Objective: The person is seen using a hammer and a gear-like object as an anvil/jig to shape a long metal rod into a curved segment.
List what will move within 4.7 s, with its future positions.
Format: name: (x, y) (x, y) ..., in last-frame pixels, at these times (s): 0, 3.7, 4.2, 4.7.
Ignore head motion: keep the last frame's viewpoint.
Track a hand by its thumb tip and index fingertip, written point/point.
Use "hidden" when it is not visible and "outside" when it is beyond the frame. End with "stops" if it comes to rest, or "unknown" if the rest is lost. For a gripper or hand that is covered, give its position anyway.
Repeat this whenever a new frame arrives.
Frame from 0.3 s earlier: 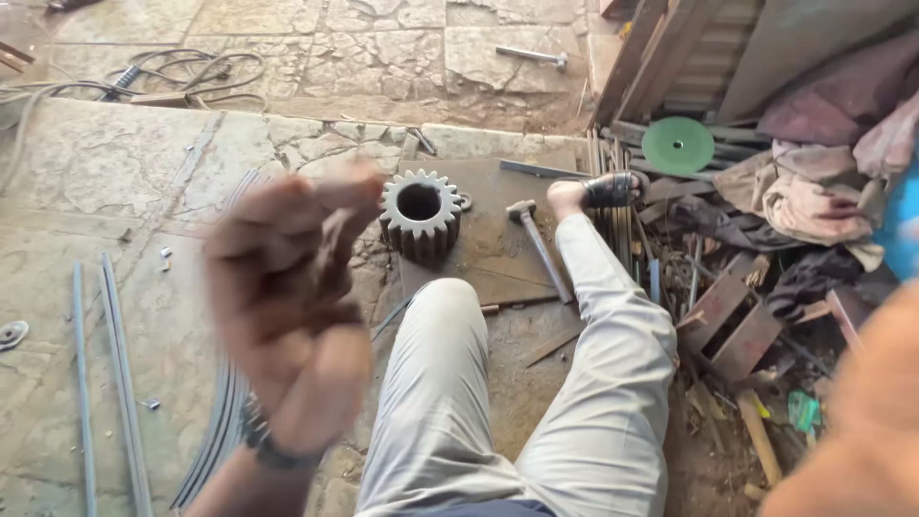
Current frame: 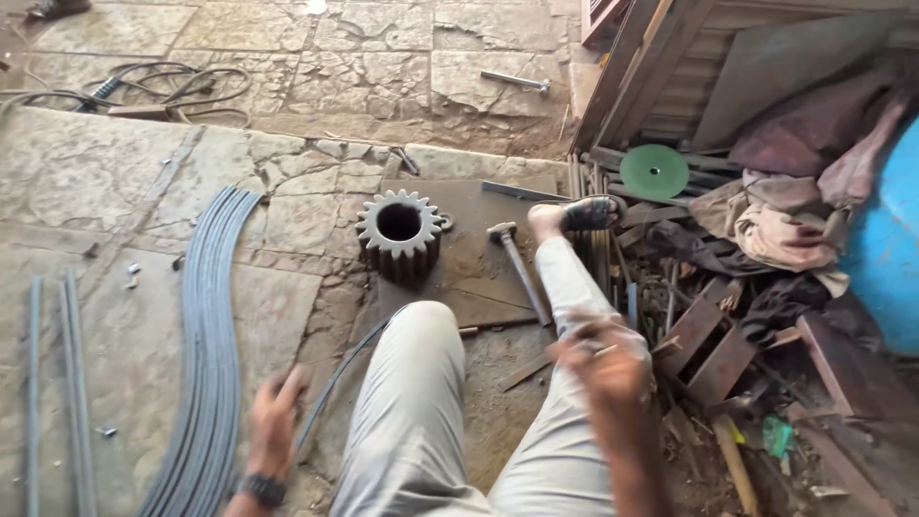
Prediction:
long straight metal rod: (73, 399) outside outside (139, 331)
metal-handled hammer: (521, 270) hidden hidden (464, 285)
left hand: (295, 373)/(301, 372) outside outside outside

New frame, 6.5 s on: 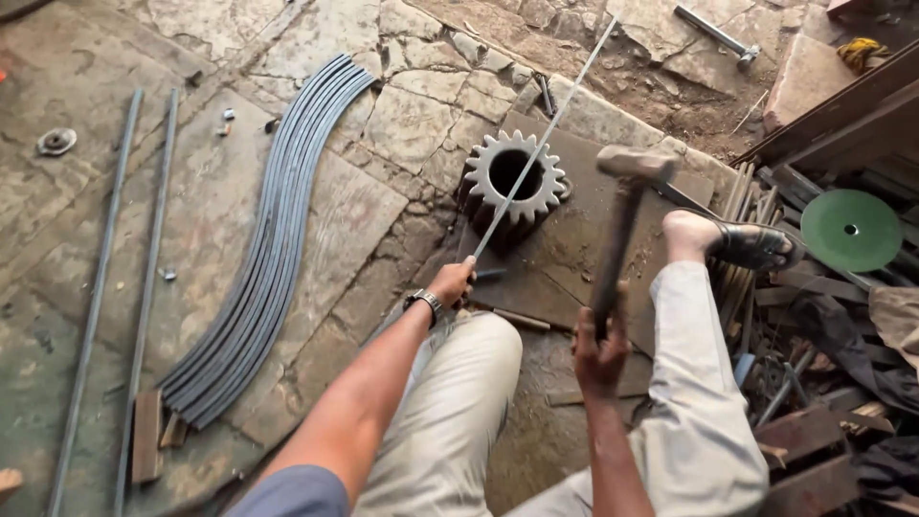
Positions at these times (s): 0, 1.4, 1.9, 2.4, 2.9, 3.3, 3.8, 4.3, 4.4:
long straight metal rod: (537, 151) (525, 173) (575, 141) (545, 186) (551, 123) (553, 123) (552, 168) (606, 140) (602, 147)
metal-handled hammer: (616, 241) (587, 284) (587, 309) (581, 301) (598, 234) (550, 219) (566, 283) (559, 316) (562, 305)
left hand: (473, 258)/(473, 282) (508, 223)/(505, 249) (558, 145)/(594, 161) (525, 235)/(542, 249) (492, 224)/(494, 246) (498, 220)/(497, 243) (525, 232)/(536, 247) (589, 146)/(624, 167) (581, 162)/(609, 188)
right hand: (584, 311)/(601, 298) (570, 320)/(591, 315) (556, 339)/(570, 342) (556, 332)/(578, 330) (576, 295)/(612, 266) (544, 267)/(560, 252) (552, 322)/(571, 314) (546, 330)/(561, 326) (548, 329)/(558, 326)

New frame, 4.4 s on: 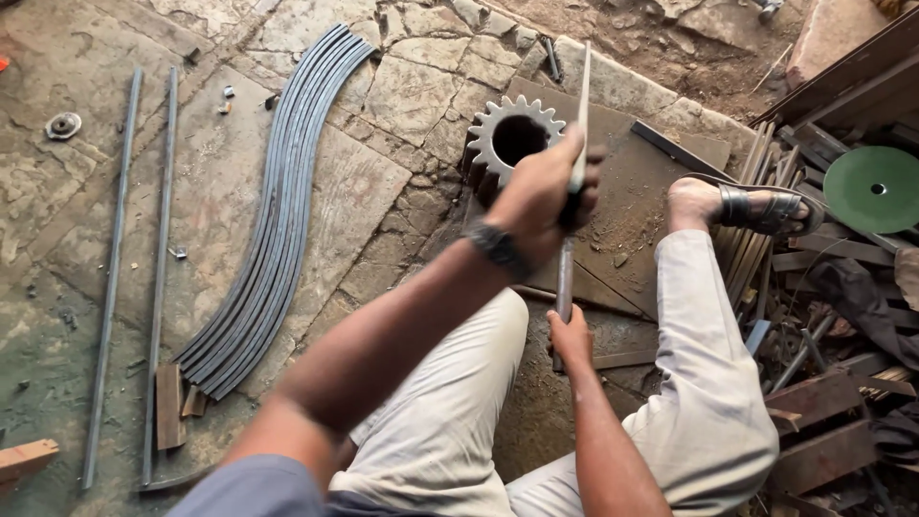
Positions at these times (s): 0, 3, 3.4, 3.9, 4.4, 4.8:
long straight metal rod: (583, 122) (475, 210) (575, 140) (560, 141) (492, 178) (452, 241)
metal-handled hammer: (564, 287) (559, 250) (583, 278) (570, 281) (581, 243) (571, 150)
left hand: (563, 139)/(593, 165) (468, 223)/(477, 245) (567, 157)/(582, 191) (545, 170)/(567, 188) (393, 304)/(384, 326) (349, 366)/(346, 390)
right hand: (551, 312)/(561, 309) (537, 284)/(542, 294) (571, 293)/(570, 305) (573, 282)/(556, 292) (565, 280)/(577, 270) (558, 211)/(593, 182)

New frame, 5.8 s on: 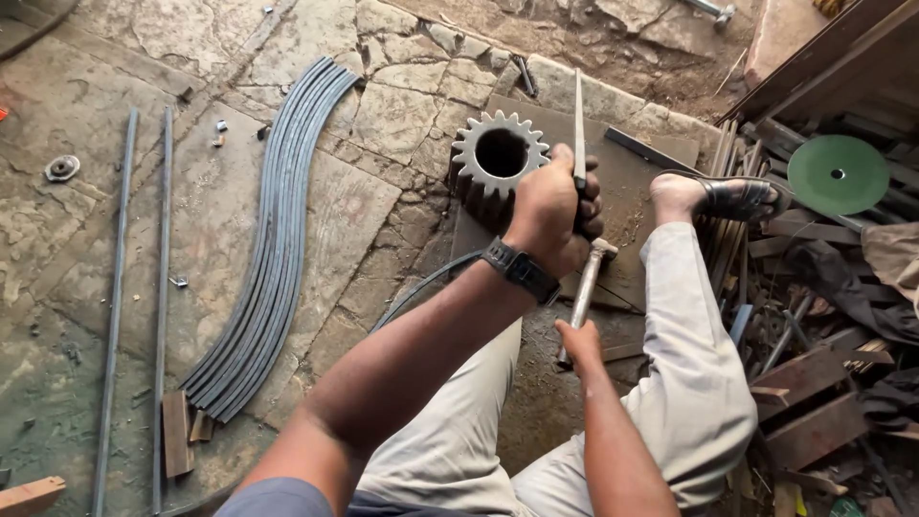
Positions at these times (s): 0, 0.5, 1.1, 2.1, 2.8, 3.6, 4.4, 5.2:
long straight metal rod: (579, 132) (553, 157) (537, 127) (456, 193) outside (544, 214) (504, 210) (424, 277)
metal-handled hammer: (583, 297) (580, 292) (584, 186) (571, 281) (574, 304) (572, 307) (577, 307) (513, 182)
left hand: (562, 148)/(591, 166) (531, 213)/(536, 233) (484, 226)/(479, 236) (388, 350)/(381, 366) (93, 29)/outside (537, 230)/(550, 208) (468, 290)/(462, 301) (346, 401)/(348, 425)
right hand: (556, 322)/(569, 328) (561, 311)/(562, 317) (554, 244)/(589, 221) (553, 302)/(563, 303) (556, 322)/(559, 324) (556, 330)/(561, 330) (565, 319)/(564, 326) (519, 227)/(540, 201)

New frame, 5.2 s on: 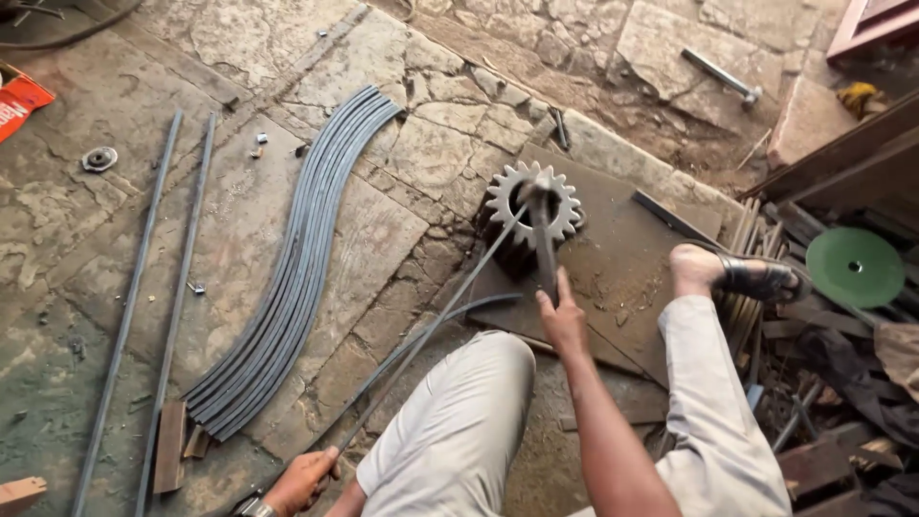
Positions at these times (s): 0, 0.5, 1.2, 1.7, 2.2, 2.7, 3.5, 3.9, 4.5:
long straight metal rod: (435, 323) (446, 327) (438, 320) (533, 236) (619, 220) (626, 226) (529, 239) (524, 241) (525, 264)
metal-handled hammer: (543, 244) (611, 193) (569, 213) (607, 343) (614, 374) (611, 372) (611, 357) (572, 237) (593, 345)
left hand: (336, 448)/(334, 475) (338, 462)/(335, 487) (335, 452)/(328, 477) (474, 334)/(468, 341) (612, 231)/(626, 254) (616, 243)/(636, 257) (449, 350)/(446, 364) (443, 344)/(435, 357) (475, 328)/(476, 348)
right hand: (544, 291)/(568, 267) (581, 252)/(613, 230) (565, 239)/(583, 220) (591, 368)/(618, 345) (597, 389)/(615, 381) (597, 378)/(596, 383) (594, 385)/(605, 378) (560, 297)/(593, 271) (583, 363)/(588, 372)

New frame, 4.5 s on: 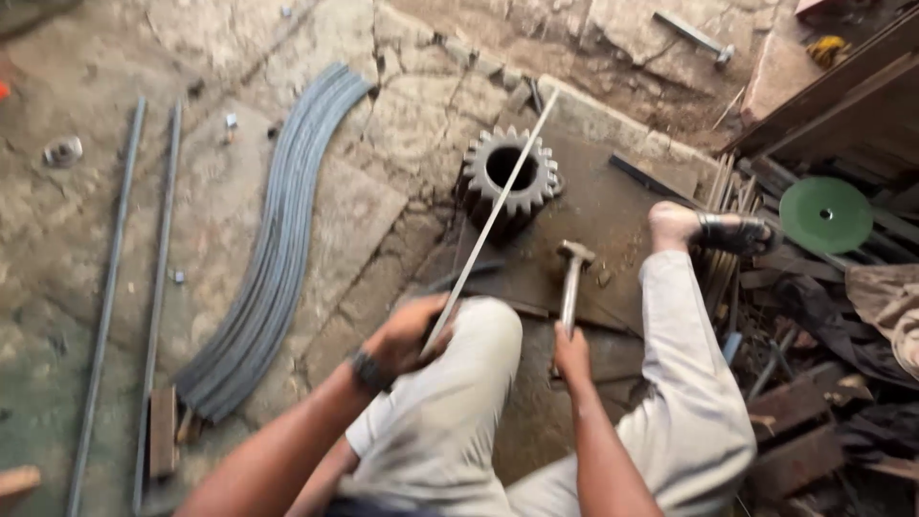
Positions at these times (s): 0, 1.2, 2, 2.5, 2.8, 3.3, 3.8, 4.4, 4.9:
long straight metal rod: (491, 223) (478, 211) (490, 218) (619, 187) (633, 189) (528, 199) (556, 150) (519, 205) (587, 160)
metal-handled hammer: (569, 302) (579, 274) (574, 253) (568, 318) (565, 359) (593, 292) (578, 201) (575, 273) (574, 311)
left hand: (446, 291)/(447, 310) (383, 339)/(377, 349) (402, 328)/(405, 347) (605, 202)/(640, 219) (621, 198)/(661, 213) (452, 302)/(453, 318) (494, 230)/(485, 251) (485, 258)/(492, 271) (579, 177)/(596, 191)
right hand: (560, 320)/(565, 329) (560, 309)/(563, 307) (554, 296)/(572, 297) (561, 322)/(566, 329) (557, 315)/(555, 319) (578, 306)/(572, 315) (559, 252)/(590, 230) (565, 310)/(589, 295) (550, 337)/(564, 336)

